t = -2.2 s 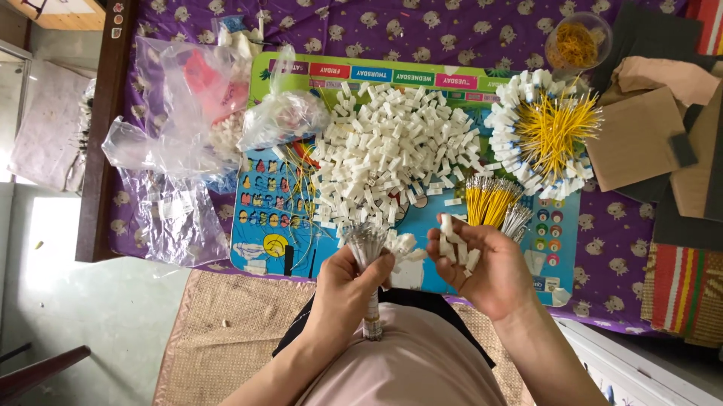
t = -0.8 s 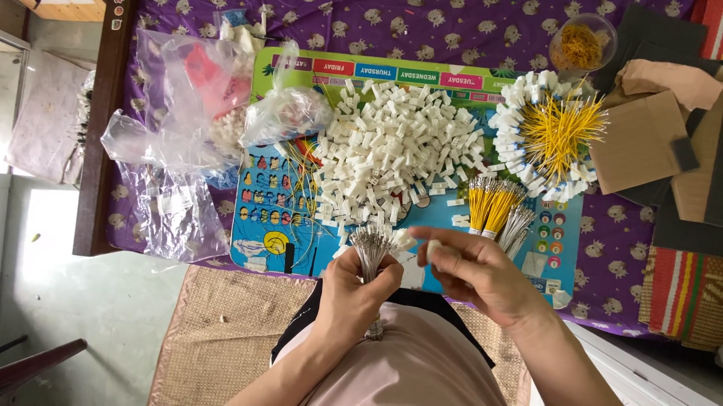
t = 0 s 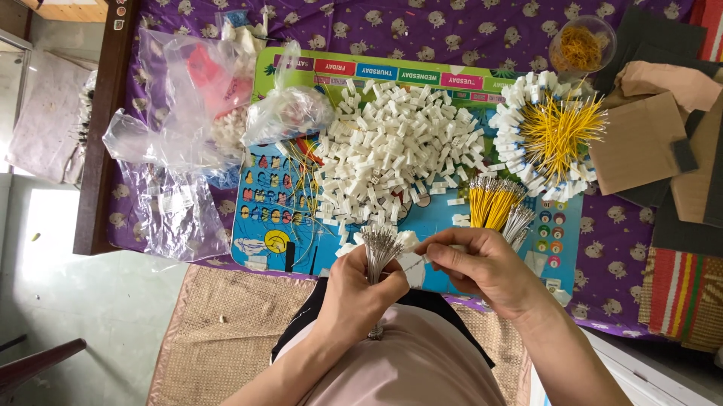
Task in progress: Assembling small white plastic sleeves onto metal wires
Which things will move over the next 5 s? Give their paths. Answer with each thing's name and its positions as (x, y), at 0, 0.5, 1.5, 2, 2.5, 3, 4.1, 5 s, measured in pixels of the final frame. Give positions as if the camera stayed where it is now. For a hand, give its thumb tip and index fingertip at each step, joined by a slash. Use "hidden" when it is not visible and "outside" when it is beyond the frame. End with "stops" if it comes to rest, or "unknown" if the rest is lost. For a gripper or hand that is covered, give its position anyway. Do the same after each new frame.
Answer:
handful of white plastic sleeves: (447, 255) (438, 260) (446, 248) (437, 256) (440, 261) (429, 264) stops
right hand: (429, 251)/(414, 255) (410, 262)/(402, 263) (431, 251)/(411, 237) (423, 264)/(408, 240) (431, 250)/(419, 245) (416, 262)/(410, 255) (422, 258)/(415, 255) (418, 259)/(410, 249)

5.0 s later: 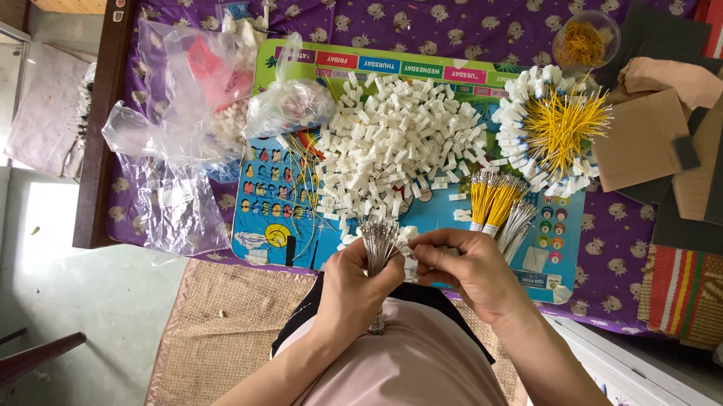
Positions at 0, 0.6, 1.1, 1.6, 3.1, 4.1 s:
handful of white plastic sleeves: (434, 255) (429, 266) (468, 247) (449, 254) (437, 261) (450, 249)
left hand: (394, 262)/(378, 277) (397, 266)/(382, 278) (398, 256)/(398, 262) (392, 266)/(388, 273) (397, 270)/(385, 283) (394, 258)/(385, 269)
right hand: (420, 253)/(411, 243) (414, 261)/(410, 252) (453, 241)/(444, 223) (440, 234)/(429, 234) (416, 265)/(404, 260) (450, 230)/(429, 231)

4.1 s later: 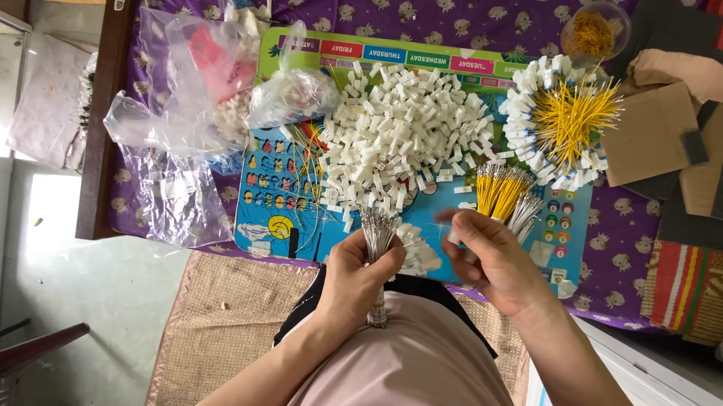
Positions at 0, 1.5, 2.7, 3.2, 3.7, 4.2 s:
handful of white plastic sleeves: (458, 240) (432, 248) (441, 238) hidden hidden hidden
left hand: (400, 249)/(392, 260) (401, 252)/(399, 260) (407, 254)/(404, 260) (404, 258)/(402, 269) (395, 246)/(390, 261) (384, 246)/(387, 254)
right hand: (458, 221)/(436, 222) (418, 250)/(407, 243) (443, 241)/(429, 237) (425, 237)/(420, 243) (425, 241)/(418, 254) (444, 119)/(464, 104)

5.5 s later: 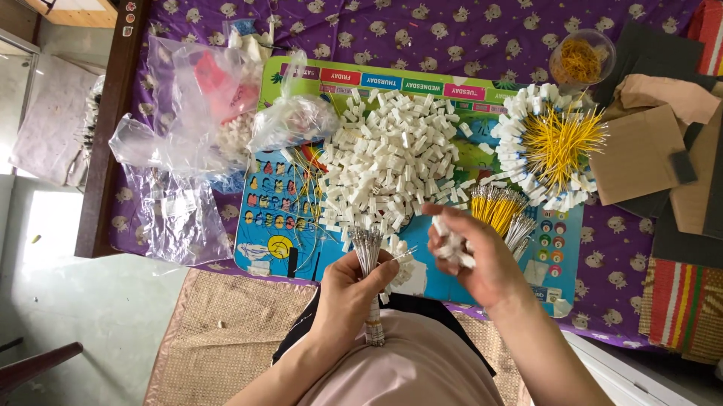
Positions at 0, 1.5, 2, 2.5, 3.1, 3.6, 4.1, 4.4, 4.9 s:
handful of white plastic sleeves: (452, 245) (440, 265) (427, 268) (422, 282) (453, 265) (437, 269) (433, 268) (433, 265) (419, 273)
left hand: (394, 265)/(393, 270) (388, 266)/(381, 275) (392, 262)/(386, 280) (389, 265)/(383, 281) (386, 255)/(378, 267) (397, 260)/(393, 272) (396, 268)/(386, 281) (397, 271)/(382, 283) (397, 269)/(379, 286)
right hand: (446, 219)/(425, 215) (415, 252)/(409, 246) (398, 253)/(389, 251) (400, 259)/(393, 254) (441, 248)/(437, 238) (426, 247)/(426, 235) (422, 228)/(411, 252) (414, 237)/(410, 256) (402, 249)/(392, 260)

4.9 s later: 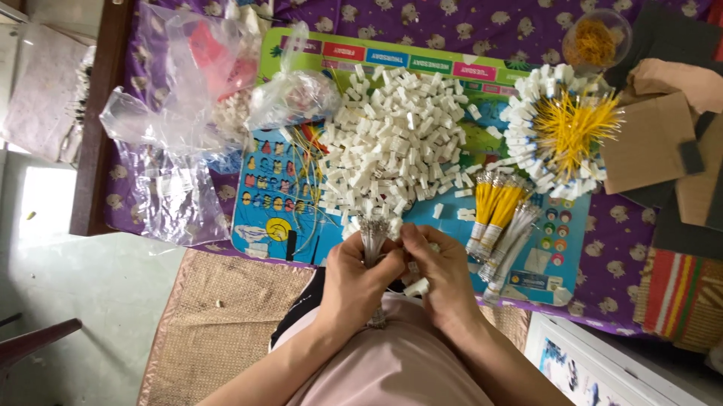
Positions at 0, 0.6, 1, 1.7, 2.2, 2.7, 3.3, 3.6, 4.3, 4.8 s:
handful of white plastic sleeves: (423, 259) (465, 241) (449, 253) (451, 246) (434, 257) (448, 250) (443, 255) (442, 257) (466, 248) (457, 248)
left hand: (401, 255)/(381, 272) (395, 244)/(392, 250) (401, 252)/(396, 259) (406, 254)/(401, 259) (404, 254)/(400, 258) (401, 261)/(398, 266) (399, 259)/(396, 265) (405, 259)/(401, 262) (398, 256)/(392, 262) (406, 252)/(395, 265)
right hand: (406, 234)/(395, 246) (453, 219)/(441, 206) (417, 240)/(411, 235) (438, 238)/(425, 224) (413, 250)/(411, 235) (425, 227)/(419, 227) (414, 237)/(416, 235) (411, 241)/(414, 240) (435, 239)/(427, 226) (432, 233)/(422, 223)

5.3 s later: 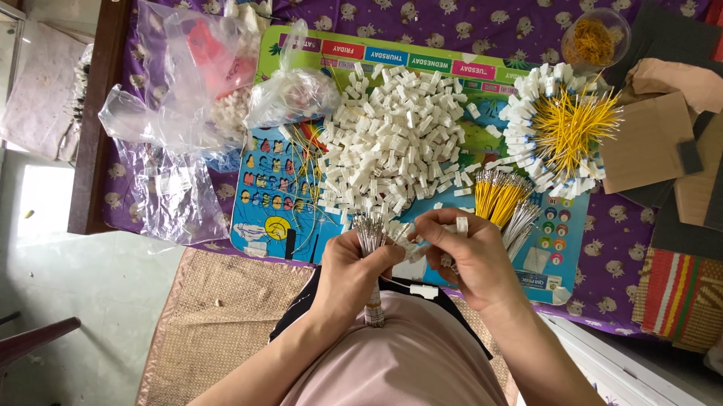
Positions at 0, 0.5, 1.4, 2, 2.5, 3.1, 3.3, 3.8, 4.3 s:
handful of white plastic sleeves: (453, 244) (439, 247) (464, 251) (465, 257) (465, 259) (456, 260) (449, 255) (443, 258) (464, 263)
left hand: (406, 249)/(392, 270) (404, 254)/(394, 271) (402, 260)/(397, 265) (403, 264)/(396, 275) (398, 263)/(388, 279) (397, 259)/(386, 278) (395, 258)/(389, 275) (395, 253)/(392, 260) (397, 258)/(391, 257)
right hand: (420, 222)/(420, 225) (401, 236)/(404, 238) (436, 232)/(438, 228) (438, 231)/(437, 219) (436, 235)/(439, 224) (419, 238)/(425, 229) (413, 242)/(417, 235) (406, 244)/(410, 236) (447, 235)/(438, 226)

